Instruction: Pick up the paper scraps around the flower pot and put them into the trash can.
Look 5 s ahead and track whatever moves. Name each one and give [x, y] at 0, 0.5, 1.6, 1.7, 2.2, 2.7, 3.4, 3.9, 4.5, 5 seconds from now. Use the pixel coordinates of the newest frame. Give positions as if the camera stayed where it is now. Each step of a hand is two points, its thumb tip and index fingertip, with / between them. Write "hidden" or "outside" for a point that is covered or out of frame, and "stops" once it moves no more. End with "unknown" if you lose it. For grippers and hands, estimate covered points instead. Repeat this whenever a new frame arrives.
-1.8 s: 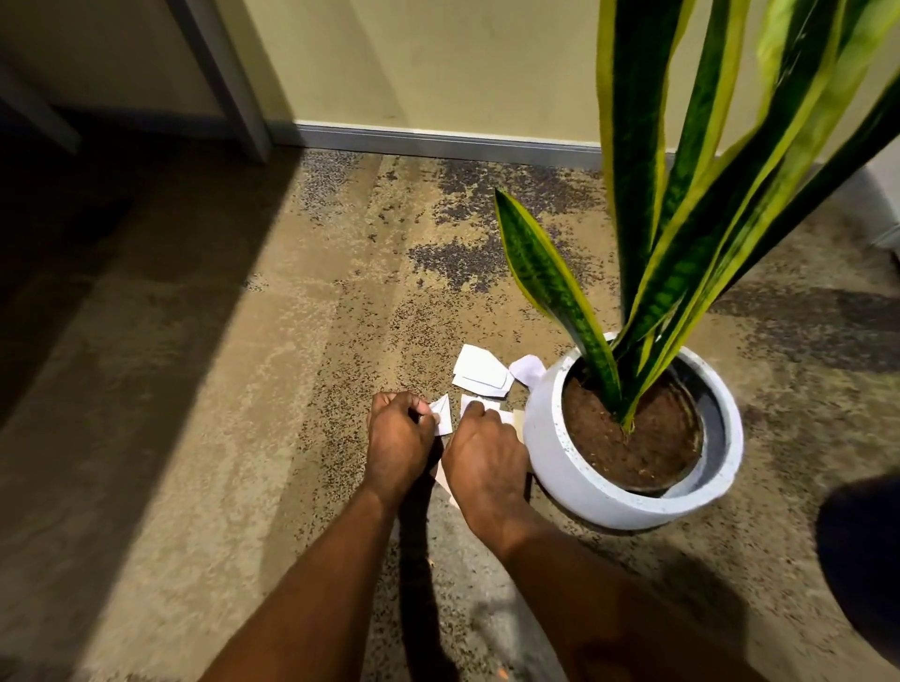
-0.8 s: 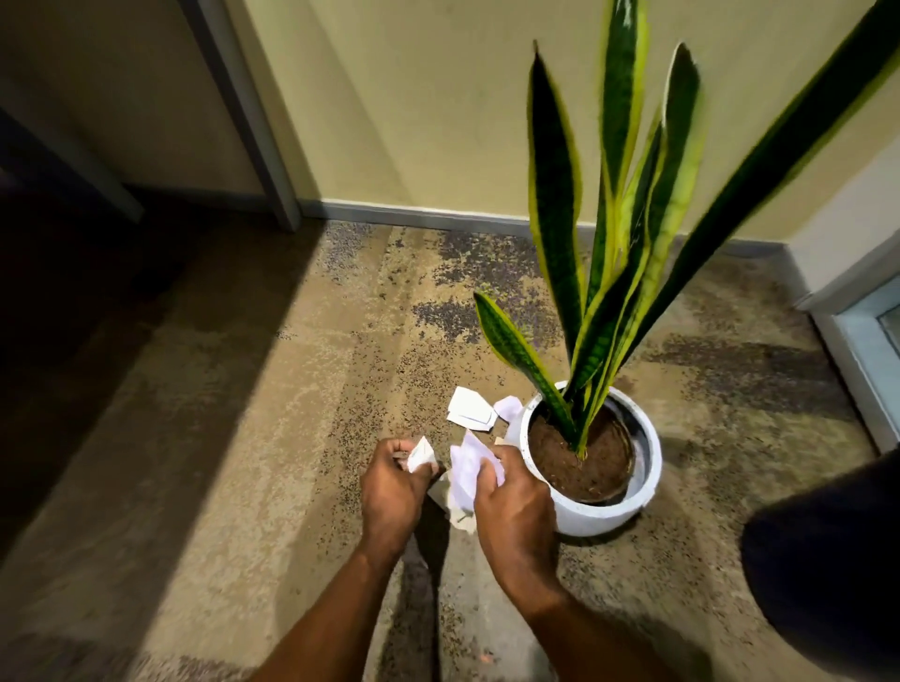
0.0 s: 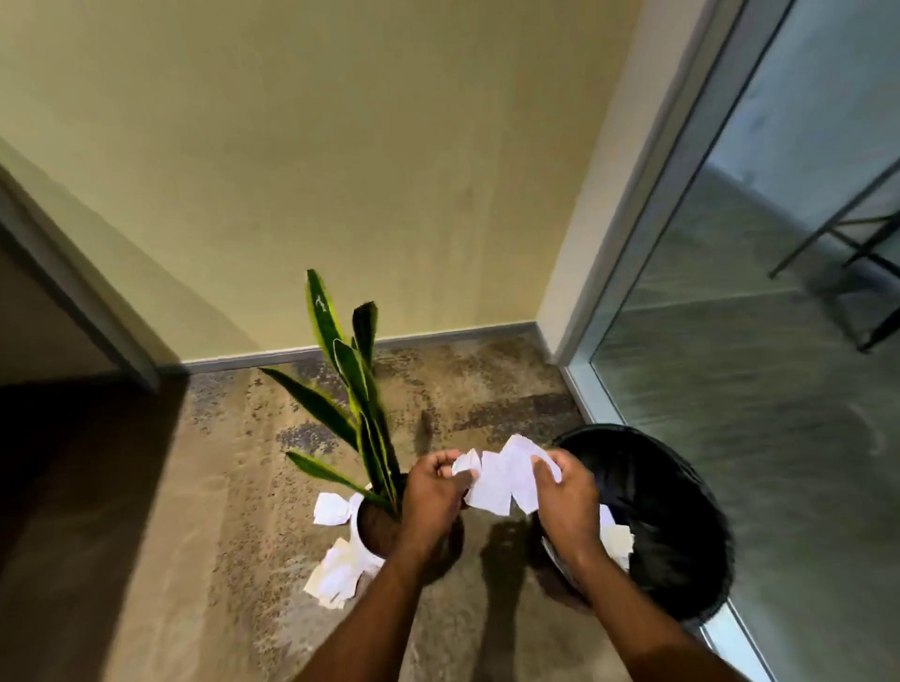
small white paper scrap: [467, 464] [600, 474] hidden hidden hidden hidden hidden hidden hidden hidden
bunch of pale lilac paper scraps: [513, 474] [651, 491] hidden hidden hidden hidden hidden hidden hidden hidden
white and beige paper scraps: hidden hidden hidden hidden hidden [323, 571] [312, 580] [318, 589] [545, 469] [592, 474]
lilac and beige paper scraps: hidden hidden hidden hidden [345, 584] [349, 573] [346, 582] [369, 582] [602, 484] [649, 490]
left hand: [479, 478]/[467, 463] [604, 481]/[602, 468] [376, 565]/[389, 552] [339, 575]/[346, 565] [343, 576]/[322, 554] [323, 570]/[316, 570] [309, 572]/[306, 573] [318, 582]/[321, 586] [546, 462]/[529, 489] [602, 474]/[571, 506]
right hand: [537, 463]/[536, 476] [668, 488]/[669, 509] [405, 535]/[412, 548] [376, 555]/[386, 567] [335, 586]/[343, 583] [336, 579]/[357, 573] [350, 590]/[350, 580] [370, 567]/[373, 570] [619, 503]/[616, 506] [648, 501]/[665, 527]

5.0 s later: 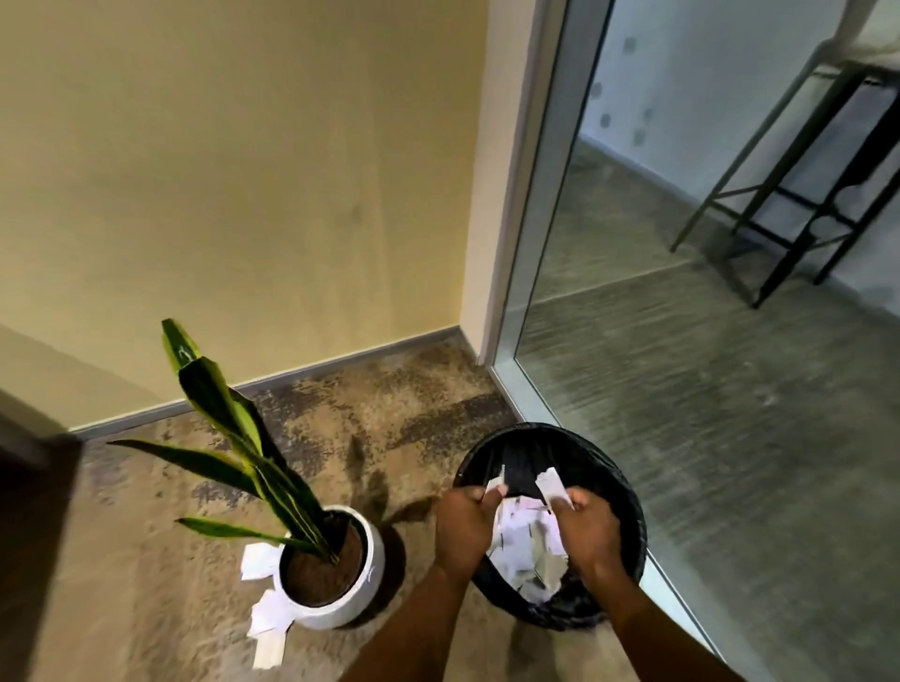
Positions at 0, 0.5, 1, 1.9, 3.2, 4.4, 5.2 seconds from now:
long beige paper scraps: [269, 648] [269, 648] [269, 648] [269, 648] [260, 630] [385, 554] [524, 490]
pale lilac paper scraps: [270, 612] [270, 612] [270, 612] [270, 612] [265, 646] [442, 521] [558, 487]
left hand: [505, 481]/[477, 521] [474, 499]/[477, 497] [262, 659]/[263, 659] [256, 632]/[251, 607] [251, 637]/[249, 642] [385, 556]/[376, 553] [520, 488]/[519, 503]
right hand: [554, 499]/[568, 523] [509, 504]/[506, 492] [290, 651]/[293, 659] [282, 626]/[273, 592] [275, 663]/[273, 645] [463, 526]/[470, 536] [569, 483]/[576, 503]

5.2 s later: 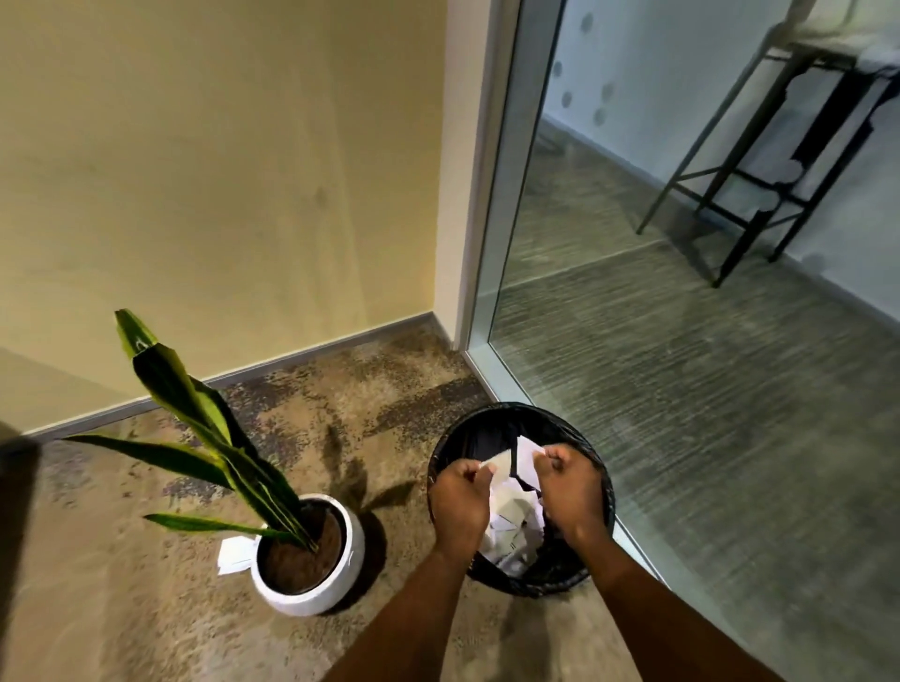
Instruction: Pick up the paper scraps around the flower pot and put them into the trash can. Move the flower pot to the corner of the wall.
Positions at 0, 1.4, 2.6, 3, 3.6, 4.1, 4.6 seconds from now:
stacked white paper scraps: [235, 555] [235, 555] [208, 565] [177, 628] [313, 541] [481, 483] hidden
small lilac paper scrap: [262, 539] [262, 539] [237, 550] [206, 599] [357, 501] [489, 467] hidden
left hand: [492, 465]/[492, 479] [254, 573]/[236, 543] [203, 576]/[213, 575] [186, 636]/[190, 654] [323, 551]/[306, 576] [483, 476]/[481, 489] [268, 588]/[243, 601]
right hand: [540, 457]/[546, 476] [207, 579]/[207, 554] [200, 572]/[225, 560] [210, 609]/[201, 607] [354, 498]/[356, 502] [496, 468]/[507, 452] [349, 523]/[365, 509]

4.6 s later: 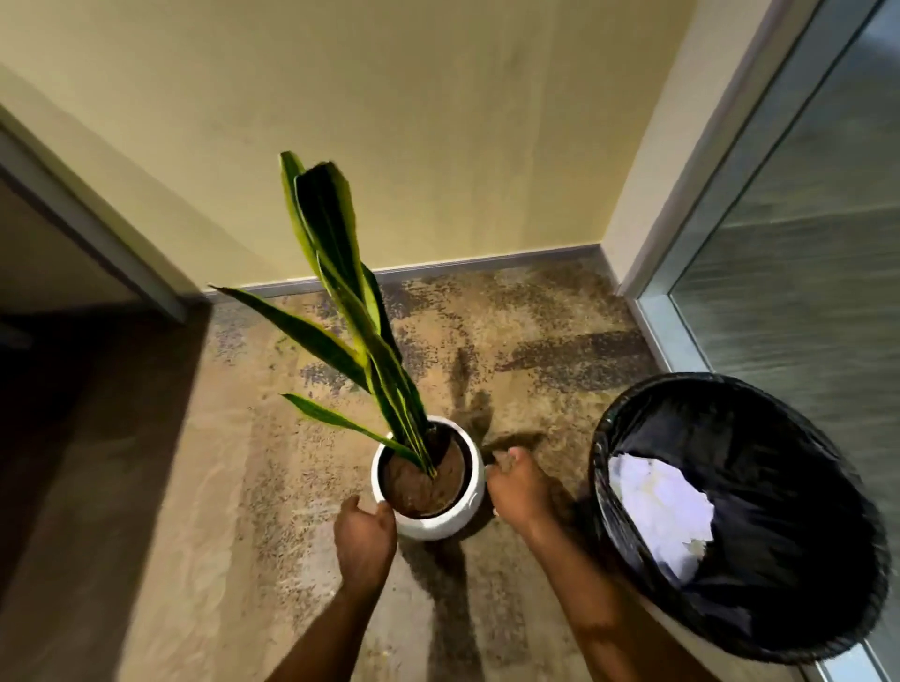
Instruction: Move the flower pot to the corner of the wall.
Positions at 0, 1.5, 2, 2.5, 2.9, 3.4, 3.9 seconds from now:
snake plant in white pot: [427, 478] [424, 470] [435, 457] [490, 301] [526, 256] [524, 277] [522, 204]
left hand: [385, 504]/[359, 505] [401, 468]/[384, 466] [401, 456]/[394, 449] [444, 308]/[441, 295] [497, 252]/[490, 253] [493, 269]/[488, 273] [497, 182]/[474, 170]
right hand: [483, 466]/[500, 455] [458, 485]/[486, 456] [456, 463]/[483, 460] [519, 319]/[523, 309] [552, 274]/[553, 279] [543, 294]/[547, 290] [505, 196]/[539, 207]

